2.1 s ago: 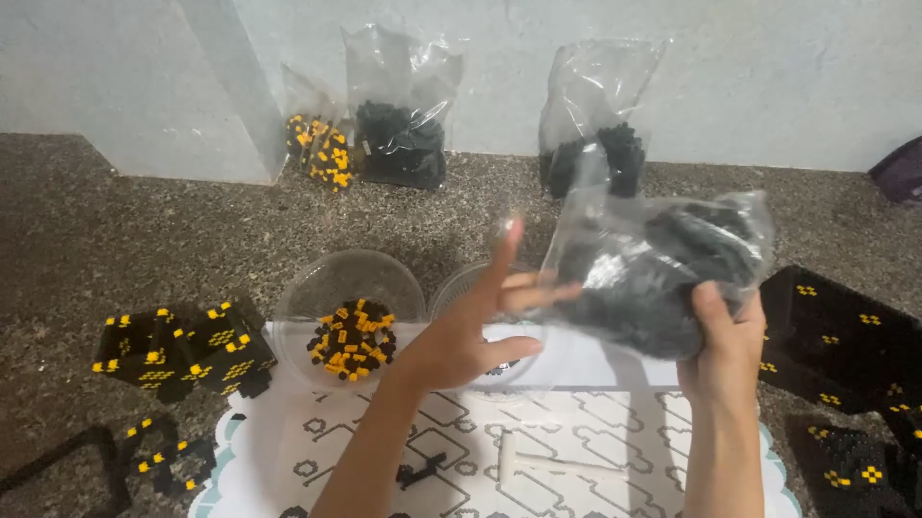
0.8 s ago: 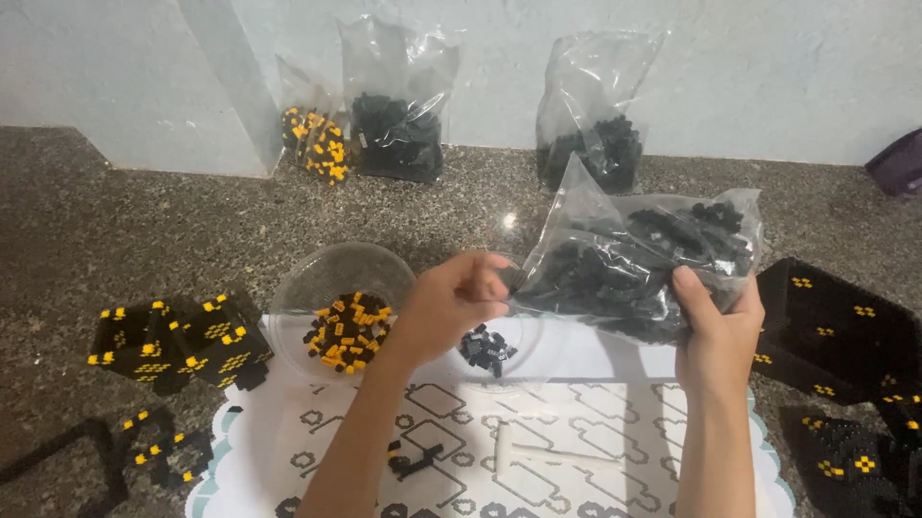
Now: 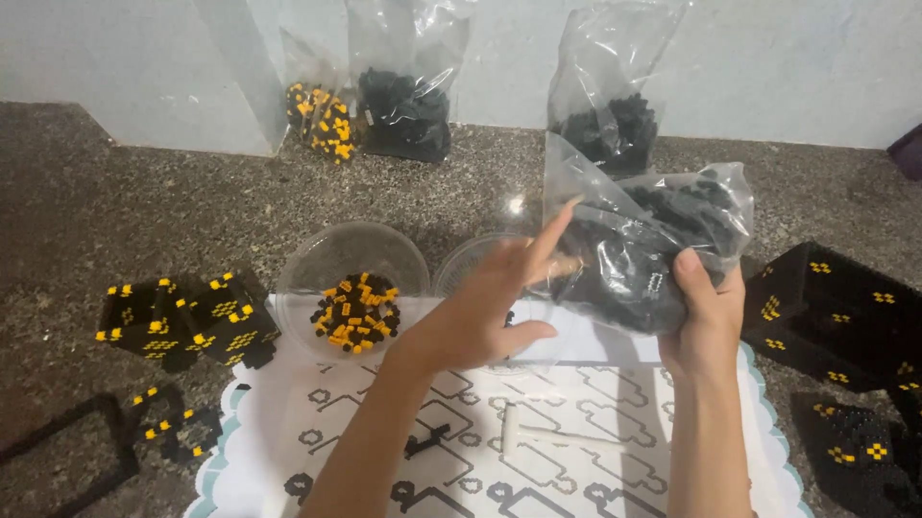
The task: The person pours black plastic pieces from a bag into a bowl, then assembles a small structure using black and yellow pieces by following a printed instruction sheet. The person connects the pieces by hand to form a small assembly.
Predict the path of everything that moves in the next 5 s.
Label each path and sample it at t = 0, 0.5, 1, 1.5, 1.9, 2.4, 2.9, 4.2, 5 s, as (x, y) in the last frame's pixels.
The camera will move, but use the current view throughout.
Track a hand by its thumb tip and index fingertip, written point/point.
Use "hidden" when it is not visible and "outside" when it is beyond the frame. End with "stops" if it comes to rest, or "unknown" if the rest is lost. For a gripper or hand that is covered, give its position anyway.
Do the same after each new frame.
clear plastic bag of black pieces: (645, 242) (642, 244) (661, 248) (667, 246) (654, 248) (637, 247) (642, 250) (646, 248) (649, 254)
left hand: (559, 330)/(566, 209) (527, 302)/(539, 213) (493, 303)/(515, 235) (529, 294)/(540, 242) (554, 333)/(568, 223) (533, 307)/(535, 225) (516, 297)/(512, 245) (515, 309)/(514, 209) (551, 326)/(558, 226)
right hand: (686, 256)/(693, 218) (681, 254)/(702, 224) (698, 252)/(723, 223) (719, 257)/(737, 234) (704, 259)/(716, 229) (683, 257)/(704, 221) (691, 249)/(704, 233) (697, 256)/(715, 222) (709, 253)/(710, 208)

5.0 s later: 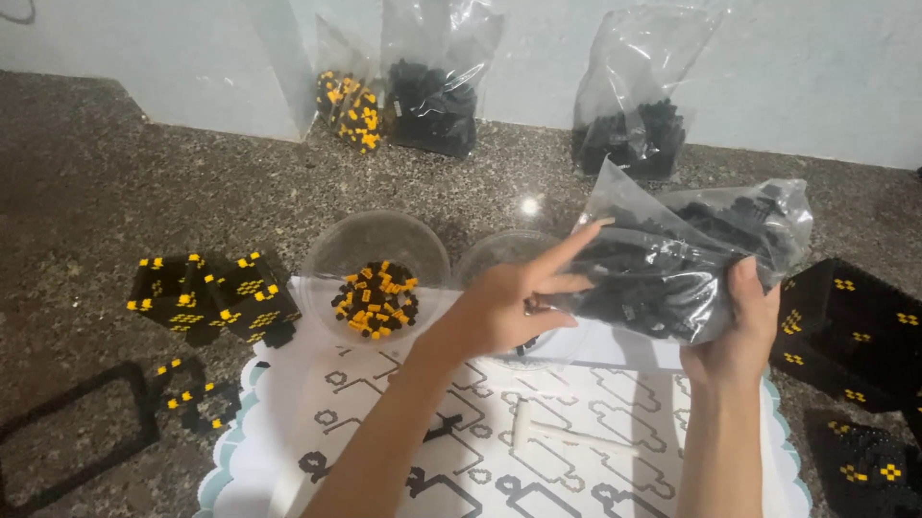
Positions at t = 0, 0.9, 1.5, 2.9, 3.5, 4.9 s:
left hand: (574, 324)/(590, 225) (528, 312)/(543, 221) (536, 336)/(565, 208) (548, 315)/(580, 232) (544, 294)/(538, 269) (536, 297)/(536, 220)
right hand: (740, 261)/(742, 217) (736, 263)/(753, 235) (734, 262)/(738, 225) (741, 262)/(736, 221) (731, 256)/(720, 226) (766, 233)/(710, 210)

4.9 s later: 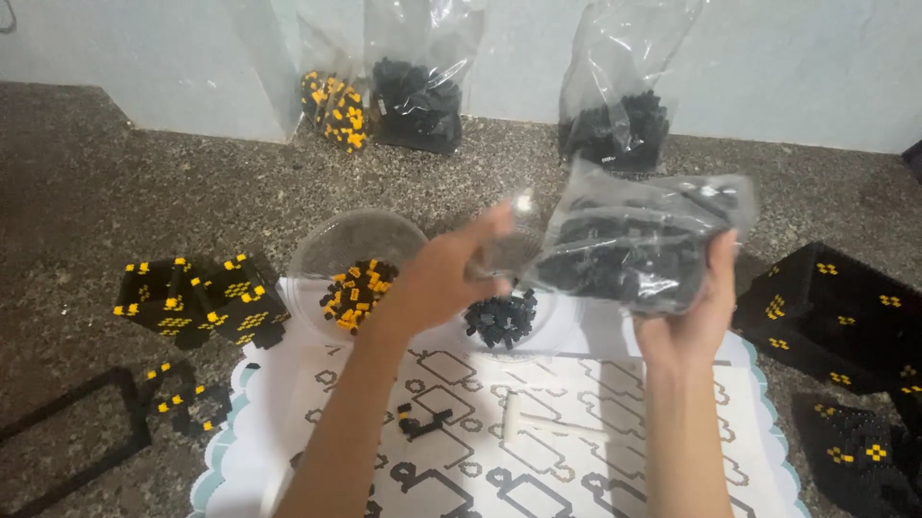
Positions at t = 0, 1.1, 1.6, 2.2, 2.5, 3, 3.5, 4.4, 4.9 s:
clear plastic bag of black pieces: (638, 240) (553, 94) (543, 89) (542, 114) (519, 149) (460, 237) stops
small black and yellow brick assembly: (424, 422) (424, 422) (424, 422) (424, 422) (424, 422) (424, 422) (424, 422) (424, 422) outside
left hand: (516, 289)/(515, 212) outside outside (539, 52)/(565, 21) (615, 176)/(625, 173) (455, 283)/(458, 273) (298, 357)/(281, 344) (417, 461)/(416, 453) (368, 515)/(392, 487)
right hand: (736, 217)/(684, 197) (756, 226)/(704, 221) (721, 271)/(738, 244) (717, 273)/(734, 259) (746, 288)/(757, 270) unknown

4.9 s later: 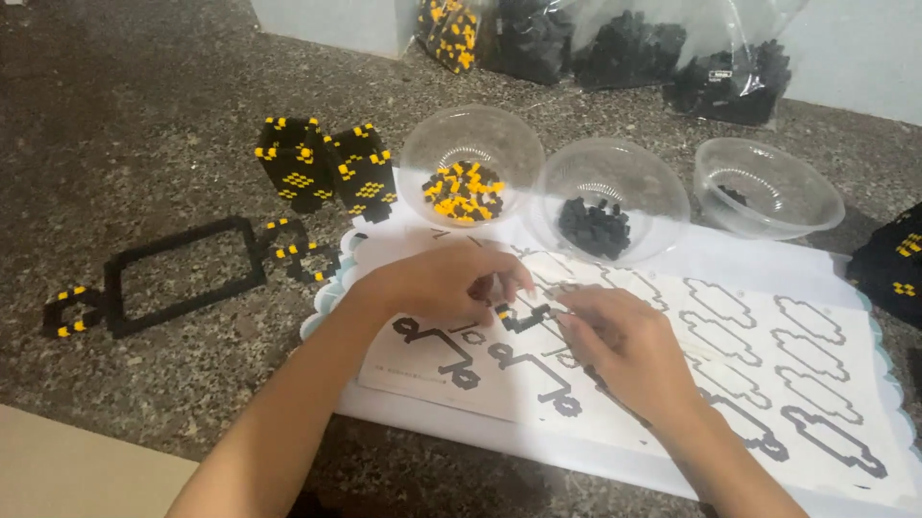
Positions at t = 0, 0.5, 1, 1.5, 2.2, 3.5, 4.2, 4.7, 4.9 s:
small black and yellow brick assembly: (521, 318) (534, 250) (516, 206) (541, 254) (573, 275) stops
left hand: (492, 323)/(515, 304) (501, 261)/(521, 242) (490, 223)/(494, 200) (513, 247)/(524, 223) (549, 269)/(552, 253) (553, 267)/(549, 274) (552, 255)/(539, 268) (538, 247)/(535, 233) (542, 256)/(543, 224)
right hand: (564, 323)/(559, 305) (567, 316)/(561, 302) (566, 319)/(558, 307) (585, 300)/(585, 270) (605, 289)/(598, 270) (596, 296)/(591, 277) stops

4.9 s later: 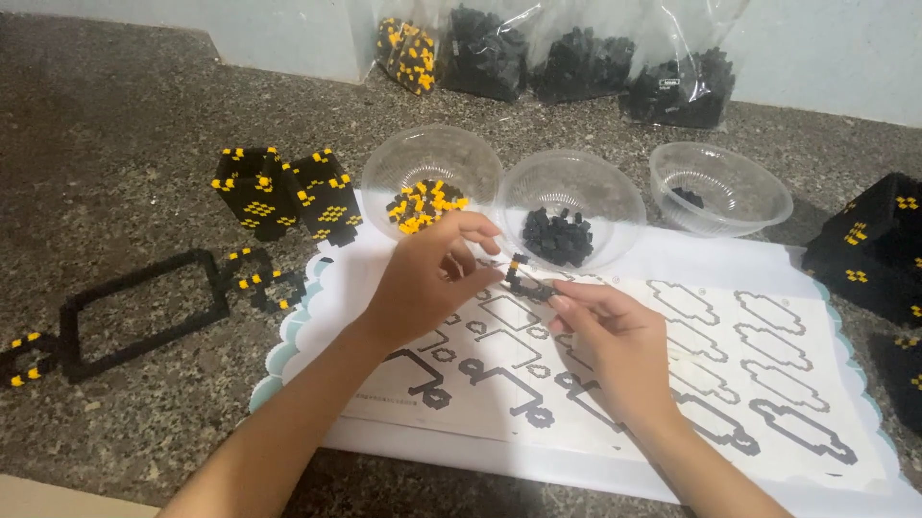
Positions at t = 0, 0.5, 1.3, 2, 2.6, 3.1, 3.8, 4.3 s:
small black and yellow brick assembly: (526, 281) (526, 283) (521, 282) (523, 282) (521, 282) (522, 282) (521, 285) (512, 309)
left hand: (500, 269)/(499, 237) (510, 288)/(516, 252) (501, 279)/(514, 252) (498, 284)/(509, 254) (499, 283)/(508, 254) (499, 284)/(514, 252) (500, 285)/(514, 253) (510, 317)/(493, 322)
right hand: (560, 306)/(557, 284) (561, 305)/(555, 284) (569, 302)/(557, 282) (569, 301)/(558, 280) (568, 301)/(557, 280) (555, 307)/(544, 290) (556, 310)/(546, 294) (539, 316)/(525, 310)

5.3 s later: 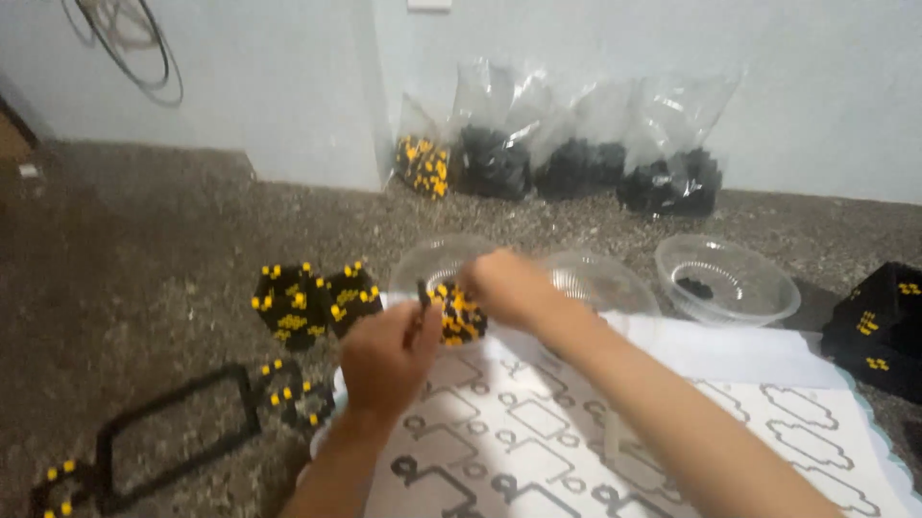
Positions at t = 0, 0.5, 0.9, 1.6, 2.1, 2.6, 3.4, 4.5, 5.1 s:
small black and yellow brick assembly: (424, 299) (437, 298) (463, 301) (546, 366) (561, 381) stops
tiny black brick piece: hidden hidden (525, 300) (571, 410) stops
left hand: (436, 306)/(424, 336) (450, 310)/(425, 340) (469, 316)/(461, 305) (552, 387)/(531, 382) (564, 408)/(561, 371) (561, 410)/(561, 380) (561, 414)/(562, 379) (560, 410)/(556, 373) (561, 409)/(556, 373)
right hand: (480, 291)/(472, 291) (475, 300)/(470, 310) (528, 317)/(522, 278) (576, 424)/(575, 380) (578, 423)/(579, 376) (576, 426)/(585, 378) (574, 431)/(583, 386) (571, 422)/(569, 395) (573, 421)/(572, 393)

